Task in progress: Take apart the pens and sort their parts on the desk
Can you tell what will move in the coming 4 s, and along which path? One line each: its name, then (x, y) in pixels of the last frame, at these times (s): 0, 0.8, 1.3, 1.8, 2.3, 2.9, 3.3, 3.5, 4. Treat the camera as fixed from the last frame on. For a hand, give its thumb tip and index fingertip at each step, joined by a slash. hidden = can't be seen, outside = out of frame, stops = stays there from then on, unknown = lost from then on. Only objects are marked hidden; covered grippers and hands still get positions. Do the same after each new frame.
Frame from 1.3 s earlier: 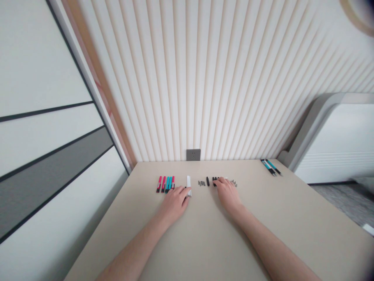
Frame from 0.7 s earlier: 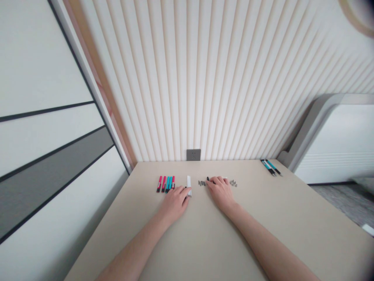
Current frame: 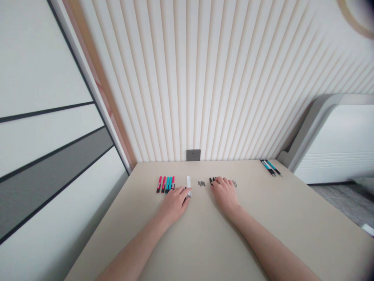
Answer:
black pen grip: hidden hidden (191, 197) (201, 187) (210, 178) (210, 179) stops
left hand: (188, 198)/(192, 191) (188, 198)/(192, 190) (193, 202)/(194, 181) (193, 201)/(195, 182) (191, 199)/(197, 188) stops
right hand: (213, 185)/(213, 187) (212, 184)/(211, 185) (195, 203)/(189, 197) (201, 192)/(200, 184) (211, 184)/(207, 177) (212, 186)/(207, 183) (213, 187)/(208, 183) (213, 186)/(207, 182) (220, 184)/(218, 184)

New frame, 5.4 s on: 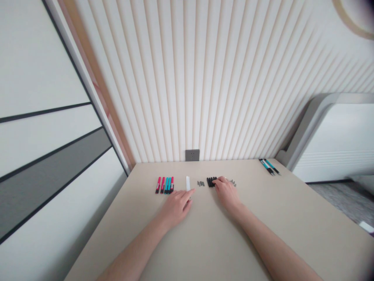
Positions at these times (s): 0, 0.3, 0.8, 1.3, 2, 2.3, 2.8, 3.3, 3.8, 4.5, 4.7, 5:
teal pen (barrel with black clicker): (266, 166) (266, 166) (266, 166) (266, 166) (266, 166) (266, 166) (263, 160) (262, 161) (263, 158) (191, 198) stops
black pen grip: (272, 173) (272, 173) (272, 173) (272, 173) (272, 173) (272, 173) hidden hidden hidden (196, 198) (198, 198) (200, 195)
left hand: (191, 201)/(196, 192) (190, 201)/(196, 192) (190, 201)/(196, 192) (190, 201)/(196, 192) (187, 195)/(189, 185) (187, 198)/(191, 186) (183, 200)/(190, 186) (182, 197)/(186, 182) (184, 196)/(189, 186) (185, 200)/(187, 198) stops
right hand: (218, 185)/(213, 183) (210, 188)/(204, 186) (205, 190)/(198, 186) (204, 190)/(197, 185) (250, 169)/(246, 165) (268, 170)/(266, 170) (267, 167)/(264, 168) (270, 167)/(265, 167) (272, 164)/(269, 164) (201, 197)/(200, 206) (204, 198)/(205, 210) (207, 195)/(209, 207)

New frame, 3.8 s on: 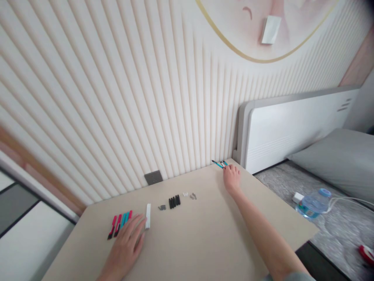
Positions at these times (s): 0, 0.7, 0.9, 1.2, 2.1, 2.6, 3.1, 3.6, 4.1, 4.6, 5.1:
teal pen (barrel with black clicker): (219, 165) (148, 235) (147, 236) (147, 235) stops
black pen grip: hidden (159, 229) (161, 228) (163, 224) (162, 224) (162, 222) (163, 222) (160, 221) (161, 222) stops
small silver pen tip: hidden hidden hidden hidden hidden hidden hidden (179, 203) (198, 197) stops
left hand: (141, 235)/(146, 220) (138, 242)/(143, 237) (137, 244)/(141, 239) (137, 245)/(139, 239) (134, 244)/(137, 240) (134, 243)/(138, 241) (134, 243)/(138, 244) (134, 243)/(136, 246) (135, 242)/(137, 245) (134, 243)/(137, 246) (134, 242)/(138, 239)
right hand: (224, 170)/(224, 169) (157, 230)/(158, 241) (158, 232)/(163, 244) (162, 227)/(167, 238) (162, 229)/(166, 239) (162, 230)/(162, 233) (163, 229)/(162, 231) (180, 206)/(179, 203) (202, 197)/(200, 197) (201, 197)/(198, 197) (200, 197)/(197, 191)

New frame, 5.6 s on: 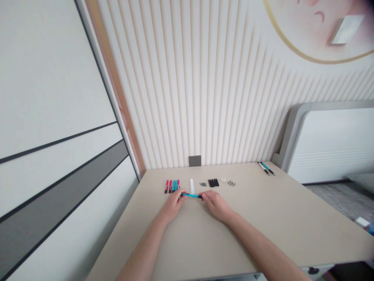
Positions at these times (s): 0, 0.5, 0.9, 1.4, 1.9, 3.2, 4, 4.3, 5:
teal pen (barrel with black clicker): (192, 196) (195, 198) (195, 200) (194, 198) (195, 199) (192, 200) (158, 183) (157, 187) (161, 187)
left hand: (186, 197)/(188, 196) (189, 201)/(190, 201) (189, 200)/(190, 200) (189, 201)/(190, 200) (190, 200)/(190, 202) (190, 201)/(191, 199) (156, 186)/(156, 185) (156, 190)/(156, 189) (159, 192)/(158, 191)
right hand: (203, 196)/(198, 198) (206, 197)/(203, 200) (203, 200)/(202, 201) (202, 202)/(201, 201) (205, 199)/(204, 199) (199, 206)/(199, 206) (204, 200)/(203, 203) stops

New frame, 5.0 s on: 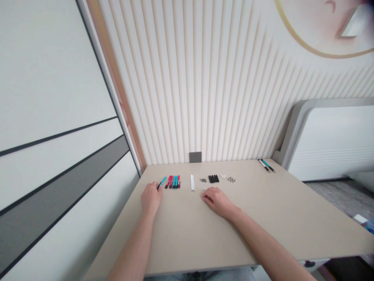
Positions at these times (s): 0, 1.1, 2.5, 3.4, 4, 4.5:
left hand: (160, 187)/(159, 186) (160, 187)/(158, 185) (163, 187)/(163, 184) (164, 186)/(164, 183) (167, 187)/(168, 184) (168, 188)/(168, 181)
right hand: (205, 198)/(204, 200) (224, 182)/(222, 179) (223, 182)/(222, 187) (222, 183)/(220, 184) (215, 191)/(212, 192) (215, 191)/(213, 192)

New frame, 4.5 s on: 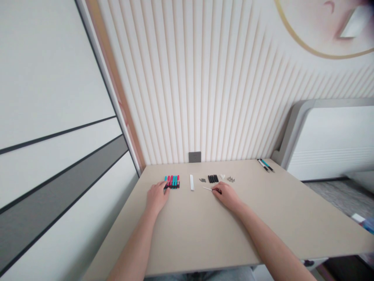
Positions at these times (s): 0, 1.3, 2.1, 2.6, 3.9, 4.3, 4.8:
white ink refill: (207, 189) (206, 188) (198, 191) (197, 198) (196, 194) (196, 196) (179, 179)
left hand: (167, 188)/(167, 182) (163, 187)/(164, 185) (183, 188)/(185, 182) (195, 199)/(197, 199) (190, 195)/(192, 195) (193, 197)/(194, 196) (183, 187)/(185, 181)
right hand: (215, 191)/(212, 193) (213, 191)/(210, 192) (206, 194)/(202, 195) (203, 198)/(199, 199) (204, 197)/(205, 200) (202, 198)/(203, 201) (206, 191)/(206, 195)

